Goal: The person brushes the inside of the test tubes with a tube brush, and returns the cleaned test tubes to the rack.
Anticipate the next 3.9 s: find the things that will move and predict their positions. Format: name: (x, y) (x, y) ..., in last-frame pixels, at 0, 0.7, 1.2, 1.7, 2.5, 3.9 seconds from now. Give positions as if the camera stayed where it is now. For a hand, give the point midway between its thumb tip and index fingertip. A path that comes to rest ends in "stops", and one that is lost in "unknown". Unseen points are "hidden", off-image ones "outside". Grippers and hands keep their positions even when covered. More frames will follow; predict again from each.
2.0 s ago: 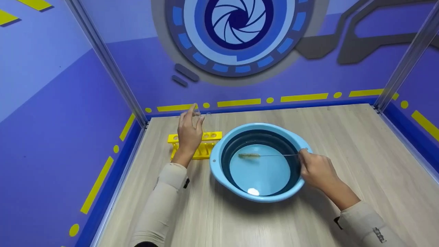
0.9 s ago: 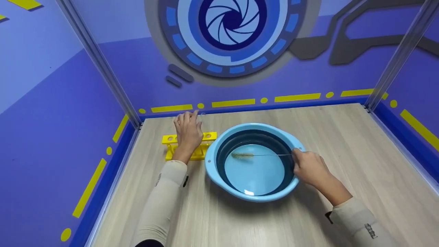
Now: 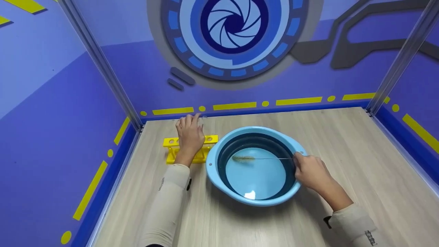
wire test tube brush: (265, 158) (265, 158) (265, 159) (267, 159) (280, 157) (285, 145)
clear glass test tube: (204, 133) (204, 133) (204, 133) (203, 130) (206, 128) (212, 147)
left hand: (204, 121) (210, 123) (211, 124) (212, 122) (215, 120) (240, 146)
right hand: (296, 164) (296, 164) (296, 164) (299, 165) (313, 162) (329, 157)

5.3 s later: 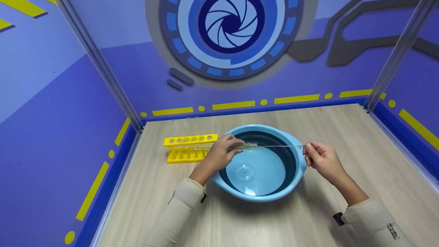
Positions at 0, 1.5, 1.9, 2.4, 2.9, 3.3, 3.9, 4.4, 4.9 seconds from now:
wire test tube brush: (269, 146) (249, 149) (247, 149) (247, 150) stops
clear glass test tube: (219, 146) (232, 147) (232, 146) (232, 147) (230, 148) (230, 149) (228, 146) stops
left hand: (246, 149) (260, 151) (258, 153) (259, 154) (259, 155) (259, 156) (255, 155) stops
right hand: (306, 153) (277, 160) (276, 164) (277, 165) (278, 161) (278, 161) (274, 168) (280, 170) (280, 170)

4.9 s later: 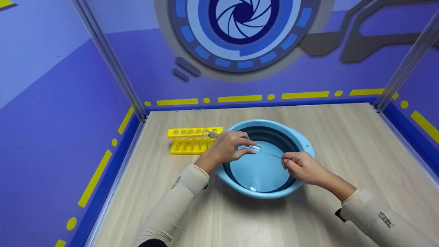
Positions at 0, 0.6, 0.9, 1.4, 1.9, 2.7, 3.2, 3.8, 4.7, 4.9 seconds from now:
wire test tube brush: (252, 148) (253, 154) (255, 157) (261, 154) (263, 153) (264, 149) (266, 150) (276, 153) (280, 148) (268, 150)
clear glass test tube: (233, 141) (223, 145) (222, 147) (223, 143) (221, 140) (219, 138) (217, 141) (216, 143) (217, 139) (224, 141)
left hand: (258, 151) (249, 154) (247, 156) (248, 152) (245, 148) (242, 145) (243, 147) (240, 149) (244, 144) (251, 148)
right hand: (286, 167) (287, 170) (292, 172) (299, 172) (301, 172) (301, 167) (305, 167) (318, 164) (322, 163) (307, 166)

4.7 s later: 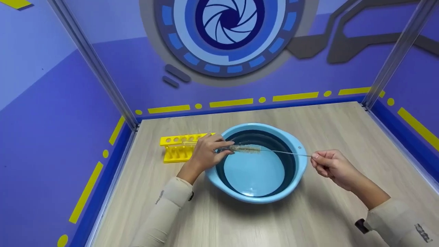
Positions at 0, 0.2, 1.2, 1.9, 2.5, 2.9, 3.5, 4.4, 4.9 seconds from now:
wire test tube brush: (272, 151) (261, 154) (250, 157) (251, 155) (253, 156) (253, 160) (258, 161) (267, 156) (277, 156)
clear glass test tube: (210, 145) (217, 147) (235, 153) (236, 151) (235, 149) (235, 154) (220, 152) (211, 146) (211, 149)
left hand: (237, 149) (244, 153) (262, 161) (262, 160) (259, 160) (258, 163) (244, 160) (234, 152) (235, 154)
right hand: (314, 165) (300, 168) (282, 168) (283, 169) (286, 174) (286, 178) (296, 174) (308, 172) (320, 167)

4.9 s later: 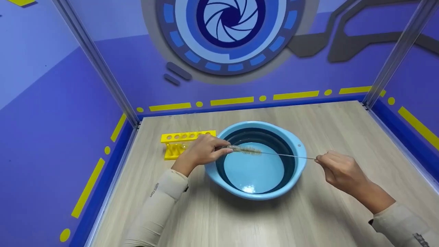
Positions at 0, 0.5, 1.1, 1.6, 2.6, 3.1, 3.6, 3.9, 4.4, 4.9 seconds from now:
wire test tube brush: (276, 154) (279, 152) (279, 149) (270, 149) (250, 150) (248, 151) (246, 156) (246, 157) (246, 152) (247, 156)
clear glass test tube: (211, 146) (211, 144) (213, 143) (219, 144) (230, 145) (232, 147) (230, 152) (228, 153) (230, 146) (229, 151)
left hand: (235, 151) (235, 149) (239, 148) (244, 148) (254, 151) (257, 154) (254, 160) (251, 162) (252, 154) (250, 160)
right hand: (318, 164) (319, 166) (321, 162) (310, 163) (284, 164) (278, 163) (275, 166) (275, 164) (278, 167) (280, 170)

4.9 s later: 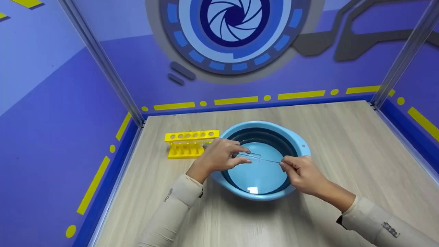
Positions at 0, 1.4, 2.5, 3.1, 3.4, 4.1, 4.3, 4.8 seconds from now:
wire test tube brush: (250, 156) (267, 160) (276, 163) stops
clear glass test tube: (232, 151) (198, 152) (194, 148) (197, 140) (199, 131) (204, 125) (205, 118) (204, 119)
left hand: (253, 160) (220, 157) (214, 149) (209, 137) (209, 131) (213, 121) (212, 114) (213, 113)
right hand: (283, 171) (311, 169) (308, 166) stops

